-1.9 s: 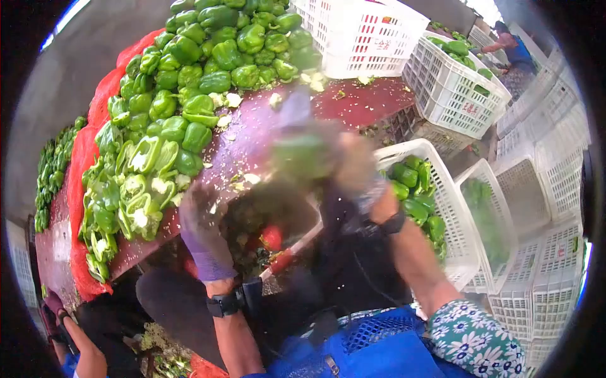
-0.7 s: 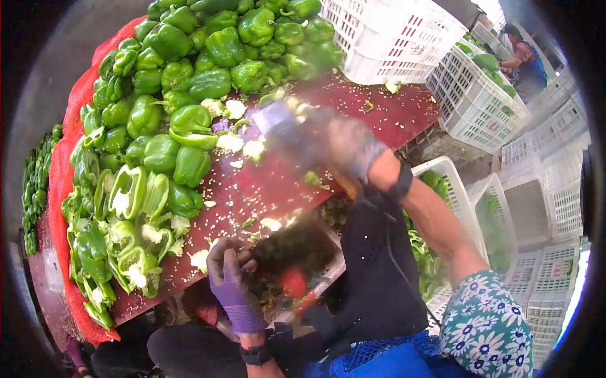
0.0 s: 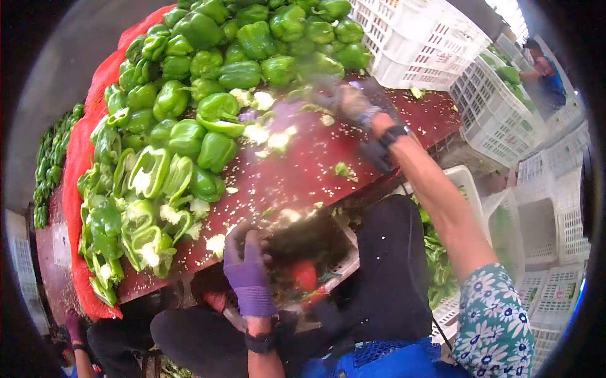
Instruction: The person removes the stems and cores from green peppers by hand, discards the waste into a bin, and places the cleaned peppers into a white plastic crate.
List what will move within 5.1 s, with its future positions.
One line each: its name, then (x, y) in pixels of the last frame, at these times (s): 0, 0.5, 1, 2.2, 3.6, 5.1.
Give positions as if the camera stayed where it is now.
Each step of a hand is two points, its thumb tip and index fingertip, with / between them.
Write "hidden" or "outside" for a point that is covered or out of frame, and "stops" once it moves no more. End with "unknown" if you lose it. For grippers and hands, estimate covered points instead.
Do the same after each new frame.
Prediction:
green pepper half: (218, 107) (218, 107) (218, 107) (275, 143) (247, 255) (238, 265)
left hand: (254, 235)/(248, 223) (239, 232)/(235, 223) (230, 240)/(214, 228) (225, 243)/(233, 231) (231, 293)/(226, 252) (204, 303)/(217, 259)
right hand: (314, 101)/(315, 83) (239, 112)/(231, 84) (250, 188)/(247, 155) (264, 185)/(266, 151) (276, 289)/(270, 269) (293, 277)/(285, 252)

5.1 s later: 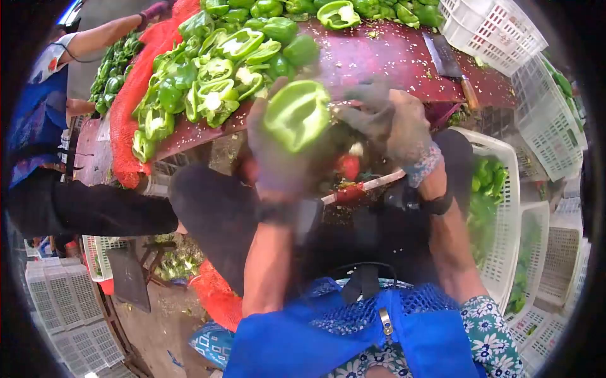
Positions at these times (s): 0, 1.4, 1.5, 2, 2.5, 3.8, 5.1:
green pepper half: hidden (246, 86) (246, 86) (258, 90) (278, 73) (259, 98) (332, 117)
left hand: (262, 102)/(288, 79) (226, 103)/(201, 102) (227, 103)/(203, 106) (269, 108)/(247, 111) (306, 106)/(289, 95) (260, 108)/(240, 111) (295, 106)/(326, 100)
right hand: (347, 118)/(346, 96) (503, 155)/(506, 129) (450, 136)/(447, 106) (275, 101)/(273, 84) (289, 83)/(300, 65) (267, 90)/(253, 69) (352, 113)/(347, 113)

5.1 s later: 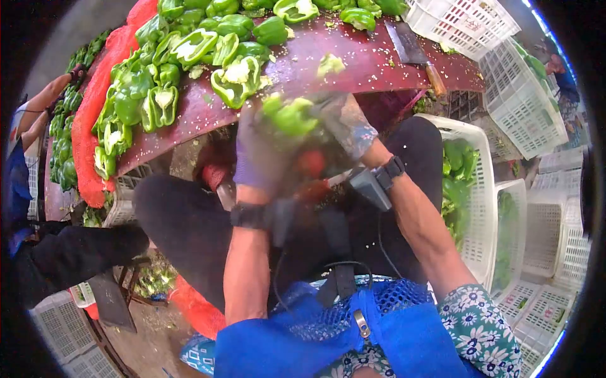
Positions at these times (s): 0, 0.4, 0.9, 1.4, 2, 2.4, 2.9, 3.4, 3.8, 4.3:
green pepper half: (290, 114) (290, 112) (311, 103) (330, 109) (462, 128) hidden hidden hidden hidden hidden
green pepper half: (236, 82) (236, 82) (236, 82) (236, 82) (236, 82) (234, 83) (205, 111) (213, 117) (246, 118) (229, 115)
left hand: (249, 106)/(281, 97) (268, 107)/(286, 95) (309, 116)/(298, 94) (274, 106)/(304, 112) (210, 100)/(214, 106) (221, 101)/(209, 94) (183, 102)/(207, 85) (229, 128)/(235, 102) (252, 121)/(247, 109) (223, 115)/(232, 91)
right hand: (310, 109)/(305, 108) (310, 100)/(300, 91) (336, 95)/(330, 67) (353, 107)/(340, 87) (485, 123)/(479, 99) (266, 75)/(243, 61) (225, 136)/(219, 94) (253, 126)/(224, 105) (254, 126)/(243, 105) (308, 62)/(301, 57)

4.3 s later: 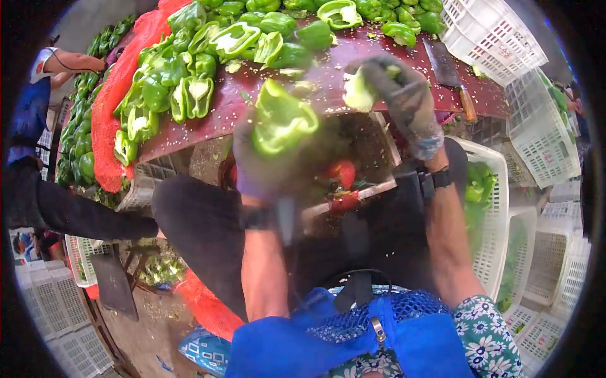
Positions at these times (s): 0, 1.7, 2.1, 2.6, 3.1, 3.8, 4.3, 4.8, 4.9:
green pepper half: (281, 119) (463, 114) hidden hidden hidden hidden hidden hidden hidden
green pepper slice: (268, 47) (268, 47) (268, 47) (268, 47) (265, 76) (488, 126) hidden hidden hidden
green pepper half: (314, 36) (314, 36) (314, 36) (314, 36) (314, 36) (314, 36) (310, 39) (318, 89) (323, 97)
left hand: (274, 118)/(281, 94) (259, 115)/(283, 110) (271, 111)/(287, 108) (220, 119)/(231, 115) (247, 105)/(248, 98) (286, 104)/(289, 98) (281, 105)/(280, 101) (315, 93)/(301, 70) (326, 105)/(313, 76)
right hand: (366, 77)/(356, 70) (464, 123)/(464, 102) (384, 101)/(379, 80) (270, 117)/(276, 109) (274, 92)/(271, 82) (487, 142)/(493, 125) (311, 41)/(297, 20) (322, 104)/(315, 76) (330, 119)/(321, 84)

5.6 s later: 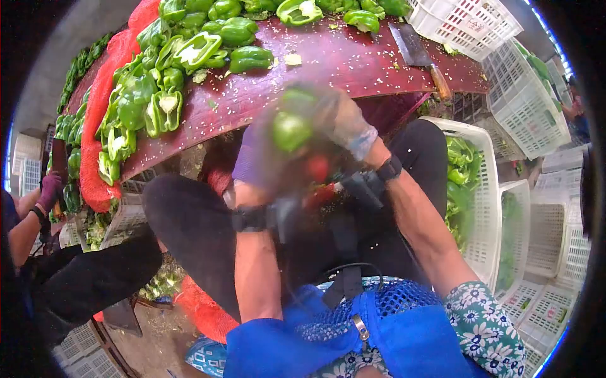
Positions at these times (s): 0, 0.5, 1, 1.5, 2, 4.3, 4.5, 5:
green pepper half: (293, 121) (261, 118) (267, 127) (284, 114) (288, 119) (280, 108) (432, 78) hidden
green pepper half: (251, 60) (251, 60) (251, 60) (251, 60) (251, 60) (251, 60) (251, 60) (237, 59)
small green pepper piece: hidden (308, 44) (286, 34) stops
left hand: (282, 109)/(293, 104) (233, 103)/(262, 94) (249, 104)/(275, 102) (280, 108)/(280, 97) (296, 121)/(289, 102) (271, 107)/(273, 92) (229, 111)/(243, 99) (228, 117)/(238, 108)
right hand: (290, 113)/(289, 93) (316, 49)/(322, 38) (271, 137)/(266, 119) (305, 83)/(295, 86) (317, 71)/(305, 64) (307, 121)/(300, 95) (441, 92)/(438, 65) (252, 62)/(236, 40)

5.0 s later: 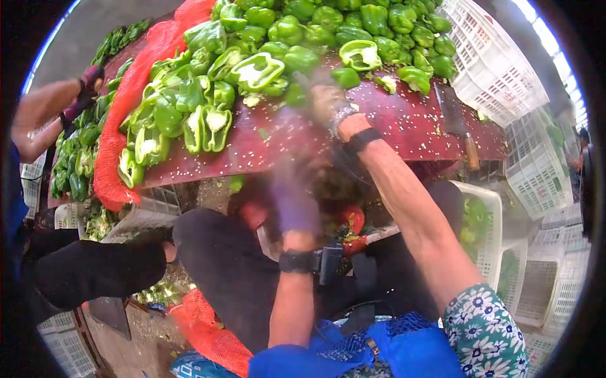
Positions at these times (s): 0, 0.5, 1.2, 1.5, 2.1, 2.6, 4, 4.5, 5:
green pepper half: (296, 93) (347, 111) (348, 202) (350, 201) (351, 201) (335, 191) (371, 190) (499, 204) hidden
left hand: (289, 159)/(295, 149) (301, 160)/(303, 146) (363, 185)/(358, 157) (338, 166)/(344, 159) (331, 169)/(339, 166) (319, 164)/(340, 167) (351, 163)/(348, 142) (346, 157)/(355, 144) (312, 153)/(320, 143)
right hand: (311, 101)/(300, 73) (361, 105)/(350, 81) (365, 189)/(352, 172) (365, 186)/(368, 182) (351, 169)/(344, 165) (356, 182)/(349, 170) (377, 191)/(361, 167) (492, 212)/(508, 194) (411, 75)/(416, 63)

